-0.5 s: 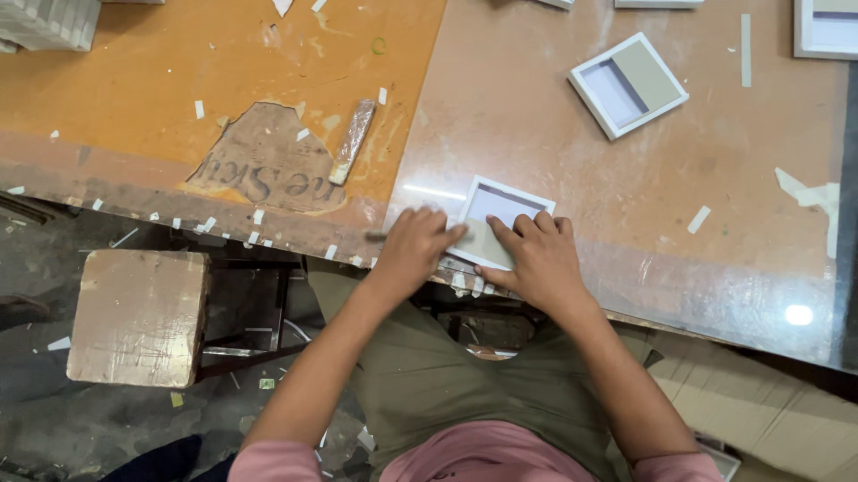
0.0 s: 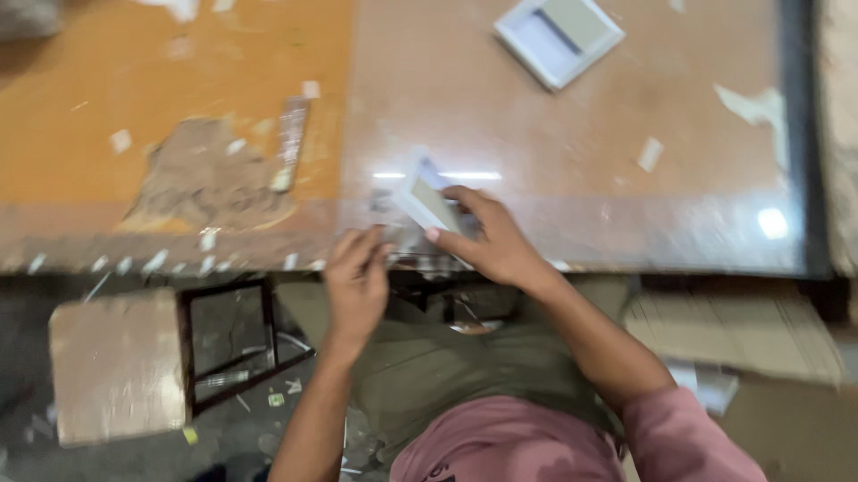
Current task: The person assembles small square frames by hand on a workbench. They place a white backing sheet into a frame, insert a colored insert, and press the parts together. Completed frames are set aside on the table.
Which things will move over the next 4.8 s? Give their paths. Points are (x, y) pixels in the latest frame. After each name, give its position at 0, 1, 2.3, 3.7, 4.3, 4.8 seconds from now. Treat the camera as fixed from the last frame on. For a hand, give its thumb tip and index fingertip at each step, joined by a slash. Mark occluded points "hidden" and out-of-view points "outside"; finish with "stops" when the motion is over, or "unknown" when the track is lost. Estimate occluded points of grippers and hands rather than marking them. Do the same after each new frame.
white square frame with beige insert: (429, 198) (479, 210) (544, 256) hidden hidden hidden
white square frame with beige insert: (559, 33) (559, 33) (559, 33) (508, 176) (508, 173) (502, 171)
thin hand tool with metal blade: (366, 261) (413, 211) (433, 302) (428, 253) (437, 208) (419, 164)
left hand: (382, 247)/(381, 229) (452, 192)/(467, 177) (444, 307)/(450, 292) (445, 255)/(459, 239) (465, 203)/(480, 198) (437, 157)/(446, 144)
right hand: (433, 236)/(440, 198) (491, 262)/(501, 157) (568, 305)/(570, 220) (492, 254)/(503, 221) (534, 215)/(523, 187) (499, 214)/(518, 168)

